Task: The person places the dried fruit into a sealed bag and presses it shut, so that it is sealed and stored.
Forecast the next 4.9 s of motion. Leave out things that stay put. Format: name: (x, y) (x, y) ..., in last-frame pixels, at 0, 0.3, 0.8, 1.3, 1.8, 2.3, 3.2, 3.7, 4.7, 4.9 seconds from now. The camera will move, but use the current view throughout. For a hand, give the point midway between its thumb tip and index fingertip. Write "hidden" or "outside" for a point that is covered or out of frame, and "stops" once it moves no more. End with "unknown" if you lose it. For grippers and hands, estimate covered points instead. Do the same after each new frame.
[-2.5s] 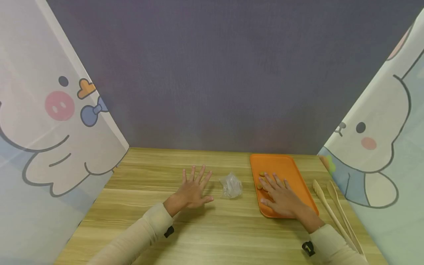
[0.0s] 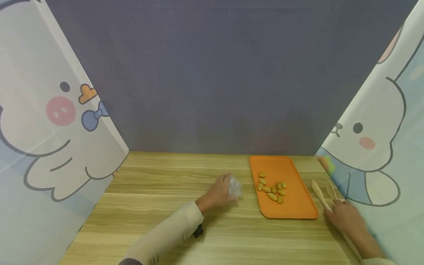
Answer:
small clear plastic bag: (235, 188) (234, 188) (233, 188) (230, 183) (225, 181) (219, 183) (221, 182) stops
cream plastic tongs: (335, 210) (335, 211) (336, 210) (330, 203) (317, 193) (314, 197) (312, 199) (312, 198) (303, 189) (299, 188)
yellow dried fruit piece: (284, 185) (284, 185) (284, 185) (284, 185) (284, 185) (284, 185) (284, 185) (284, 184) (273, 173) (269, 172)
left hand: (235, 189) (234, 189) (234, 190) (229, 186) (223, 184) (217, 185) (219, 186) stops
right hand: (337, 214) (341, 214) (340, 220) (336, 204) (322, 193) (318, 202) (315, 205) (315, 205) (304, 193) (299, 192)

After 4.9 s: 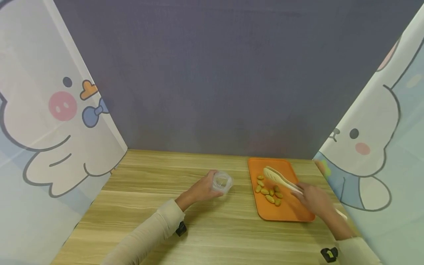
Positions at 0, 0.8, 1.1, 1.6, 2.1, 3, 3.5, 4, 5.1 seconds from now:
cream plastic tongs: (298, 190) (285, 187) (279, 186) (267, 185) (262, 186) (268, 182) (280, 180) (285, 182) (288, 186)
yellow dried fruit piece: (268, 174) (253, 171) (247, 171) (237, 172) (231, 174) (225, 183) stops
right hand: (297, 195) (283, 190) (276, 190) (265, 192) (259, 189) (264, 188) (276, 183) (283, 186) (288, 191)

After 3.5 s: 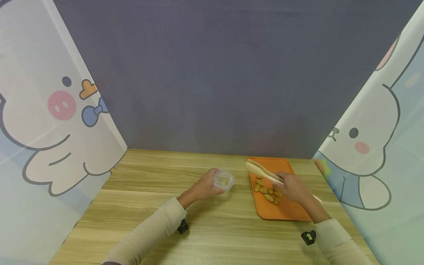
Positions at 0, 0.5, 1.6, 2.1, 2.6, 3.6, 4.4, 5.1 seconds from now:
cream plastic tongs: (279, 180) (284, 182) (287, 186) (287, 186) (288, 185) (287, 183) (279, 181) (270, 183)
yellow dried fruit piece: (259, 177) (259, 177) (259, 177) (260, 177) (260, 175) (258, 171) (250, 169) (239, 171)
right hand: (275, 183) (282, 186) (287, 190) (286, 191) (287, 189) (286, 187) (278, 185) (268, 187)

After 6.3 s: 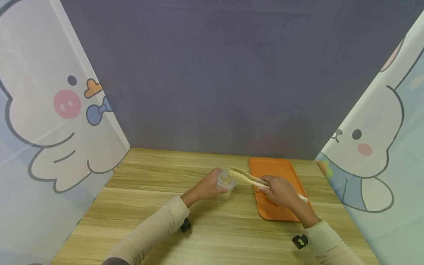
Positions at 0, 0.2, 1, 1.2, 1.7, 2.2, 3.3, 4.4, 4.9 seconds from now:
cream plastic tongs: (264, 184) (264, 184) (274, 183) (278, 184) (285, 188) (289, 190) stops
yellow dried fruit piece: (233, 173) (228, 181) (226, 181) (226, 181) hidden hidden hidden hidden hidden
right hand: (261, 189) (261, 190) (271, 188) (274, 189) (282, 191) (286, 195) (289, 199) (289, 197) (288, 195)

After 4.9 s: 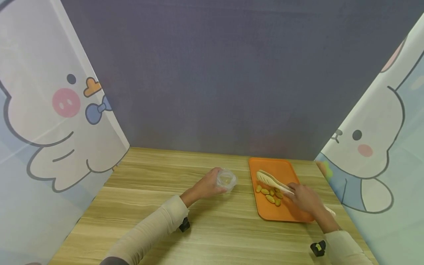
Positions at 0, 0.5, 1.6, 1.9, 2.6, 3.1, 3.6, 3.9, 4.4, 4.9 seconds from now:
cream plastic tongs: (290, 191) (287, 190) (274, 186) (272, 186) (267, 187) (267, 187) (270, 185) (276, 185) (282, 187) (287, 192)
yellow dried fruit piece: (260, 177) (256, 176) (243, 173) (240, 173) (236, 174) (234, 174) (228, 180) stops
right hand: (288, 195) (284, 193) (272, 190) (268, 191) (263, 192) (262, 192) (265, 191) (272, 189) (279, 192) (285, 197)

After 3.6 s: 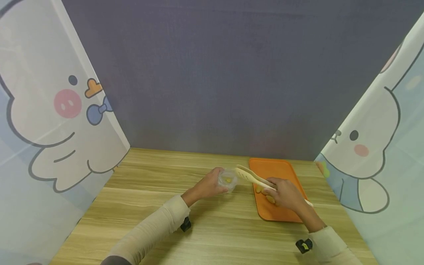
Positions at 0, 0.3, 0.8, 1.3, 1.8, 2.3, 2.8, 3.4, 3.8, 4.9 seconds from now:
cream plastic tongs: (270, 185) (275, 185) (281, 187) (286, 192) (289, 196) stops
right hand: (265, 190) (271, 189) (278, 192) (284, 197) (287, 202) stops

